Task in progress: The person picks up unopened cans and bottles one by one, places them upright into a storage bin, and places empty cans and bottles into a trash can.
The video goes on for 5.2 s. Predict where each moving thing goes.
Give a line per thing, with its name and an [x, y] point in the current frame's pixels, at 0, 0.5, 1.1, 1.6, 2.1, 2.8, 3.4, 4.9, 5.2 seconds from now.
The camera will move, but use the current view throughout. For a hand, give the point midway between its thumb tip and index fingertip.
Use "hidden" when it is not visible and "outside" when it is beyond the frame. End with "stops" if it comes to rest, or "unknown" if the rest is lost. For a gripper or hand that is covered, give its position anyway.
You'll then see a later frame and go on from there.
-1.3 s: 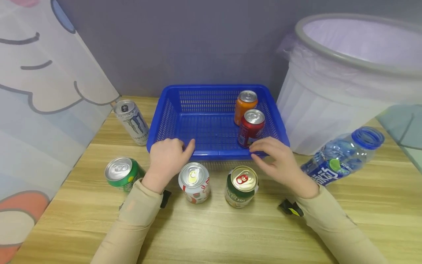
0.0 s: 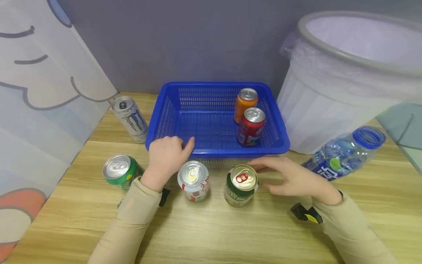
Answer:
right hand: [257, 178] [254, 181] [250, 182] [247, 183] [240, 185] [237, 192] [234, 191] [232, 188] [236, 186]

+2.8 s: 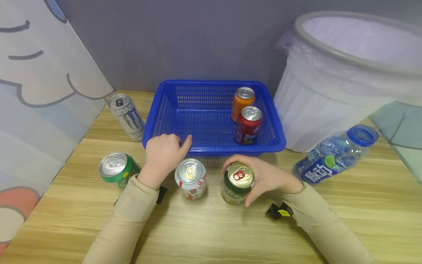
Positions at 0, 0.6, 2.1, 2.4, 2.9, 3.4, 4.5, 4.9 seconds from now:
green and white can with gold top: [237, 183] [237, 183] [237, 183] [241, 181] [245, 179] [253, 174] [251, 170] [250, 166]
right hand: [234, 189] [231, 188] [229, 185] [233, 184] [238, 181] [246, 177] [243, 172] [242, 167]

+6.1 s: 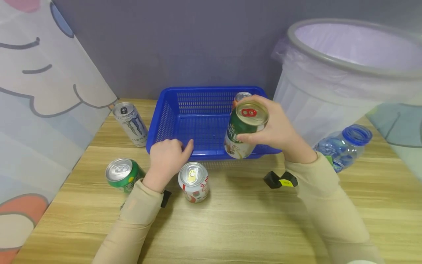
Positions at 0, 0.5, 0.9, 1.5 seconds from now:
green and white can with gold top: [245, 129] [235, 114] [231, 111] [223, 105]
right hand: [238, 120] [229, 102] [224, 99] [214, 92]

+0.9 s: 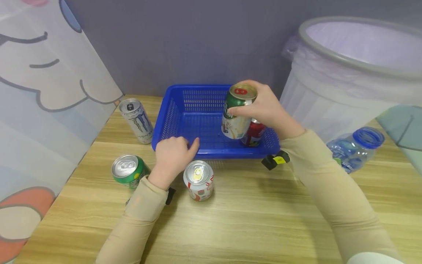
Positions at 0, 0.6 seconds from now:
green and white can with gold top: [238, 111] [230, 104]
right hand: [232, 98] [221, 90]

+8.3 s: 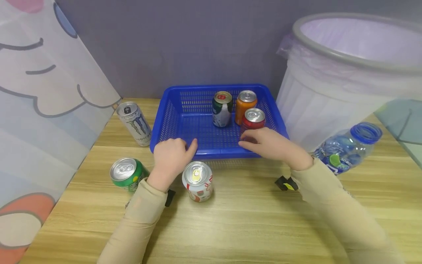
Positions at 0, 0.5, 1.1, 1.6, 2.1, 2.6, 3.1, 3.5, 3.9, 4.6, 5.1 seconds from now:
left hand: [186, 151] [186, 151] [185, 151] [187, 151] [192, 144] [189, 156] [197, 170] [205, 175] [207, 181] [204, 185] [204, 186]
right hand: [241, 144] [257, 148] [260, 151] stops

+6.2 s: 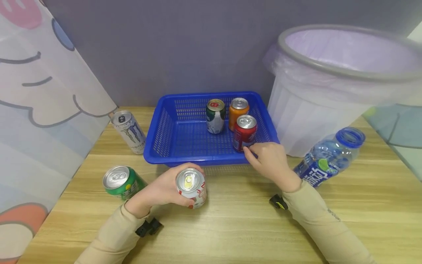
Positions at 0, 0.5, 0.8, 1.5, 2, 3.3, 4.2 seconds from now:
white and red Coca-Cola can: [192, 188] [195, 195] [193, 191] [188, 175] [194, 159] [206, 136] [215, 136]
left hand: [196, 192] [200, 200] [198, 196] [192, 176] [197, 157] [208, 130] [221, 129]

